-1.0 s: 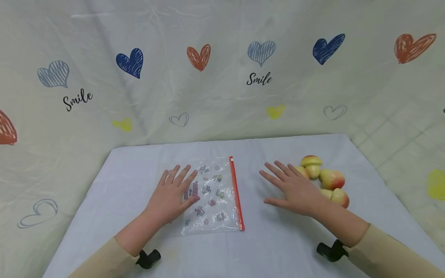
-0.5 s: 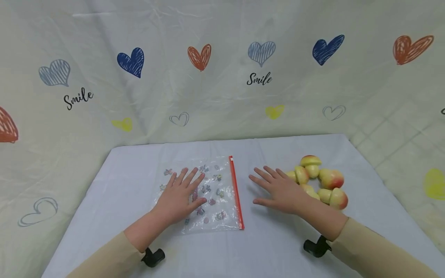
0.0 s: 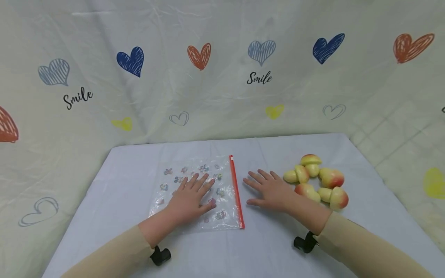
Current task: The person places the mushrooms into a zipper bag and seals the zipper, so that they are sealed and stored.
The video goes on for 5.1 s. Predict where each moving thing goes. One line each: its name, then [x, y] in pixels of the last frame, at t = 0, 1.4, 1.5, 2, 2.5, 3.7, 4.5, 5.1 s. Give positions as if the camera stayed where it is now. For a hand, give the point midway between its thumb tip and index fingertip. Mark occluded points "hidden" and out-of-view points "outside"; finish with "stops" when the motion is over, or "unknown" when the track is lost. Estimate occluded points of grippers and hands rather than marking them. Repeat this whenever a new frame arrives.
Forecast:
left hand: [220, 193] [233, 202] unknown
right hand: [252, 193] [244, 198] unknown

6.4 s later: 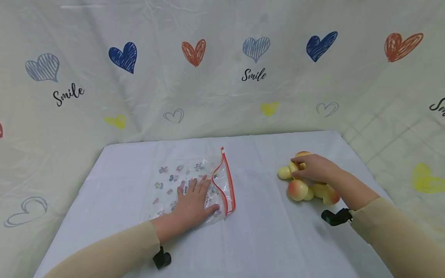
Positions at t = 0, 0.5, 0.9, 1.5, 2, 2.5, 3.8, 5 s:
yellow and red toy mushroom: [289, 171] [287, 172] [284, 168] [268, 166] [248, 170] [233, 178] [230, 181] [225, 183]
right hand: [298, 169] [296, 170] [293, 167] [277, 166] [257, 170] [241, 177] [237, 181] [232, 184]

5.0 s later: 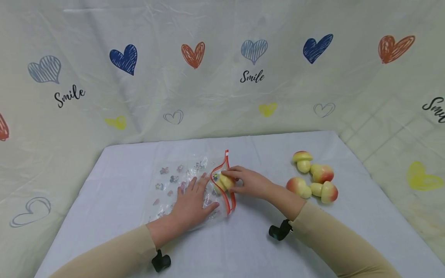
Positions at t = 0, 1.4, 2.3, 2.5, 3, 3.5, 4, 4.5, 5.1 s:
right hand: [231, 183] [228, 183] [227, 182] [229, 181] [244, 179] [264, 175] [289, 177] [301, 184] [303, 187]

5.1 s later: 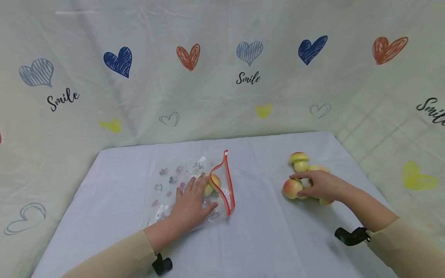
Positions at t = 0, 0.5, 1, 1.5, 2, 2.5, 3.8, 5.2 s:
yellow and red toy mushroom: [295, 189] [291, 188] [274, 182] [246, 181] [232, 184] [227, 186] [226, 188] [214, 190]
right hand: [300, 189] [297, 187] [279, 182] [252, 181] [236, 184] [230, 185] [238, 192] [225, 188]

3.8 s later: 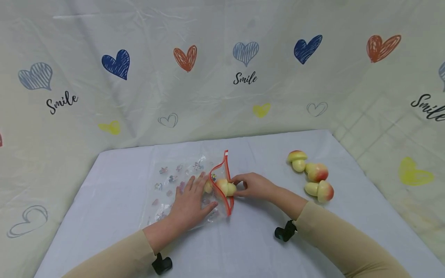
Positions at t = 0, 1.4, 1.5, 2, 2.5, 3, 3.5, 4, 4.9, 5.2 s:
yellow and red toy mushroom: [225, 188] [213, 189] stops
right hand: [237, 191] [224, 188] [225, 188] [231, 187] [241, 182] [264, 179] [296, 177] [324, 180] [331, 190] [331, 191]

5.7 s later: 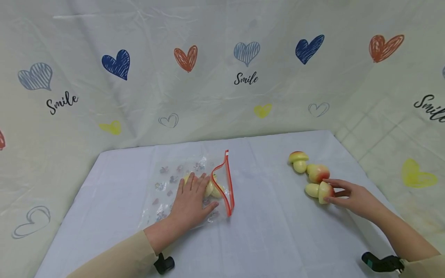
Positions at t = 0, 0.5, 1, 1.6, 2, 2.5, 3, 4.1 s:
yellow and red toy mushroom: [321, 192] [315, 187] [291, 183] [252, 180] [239, 184] [233, 185] [226, 186] [217, 187]
right hand: [332, 192] [326, 187] [301, 184] [262, 180] [247, 183] [241, 185] [233, 186] [230, 186]

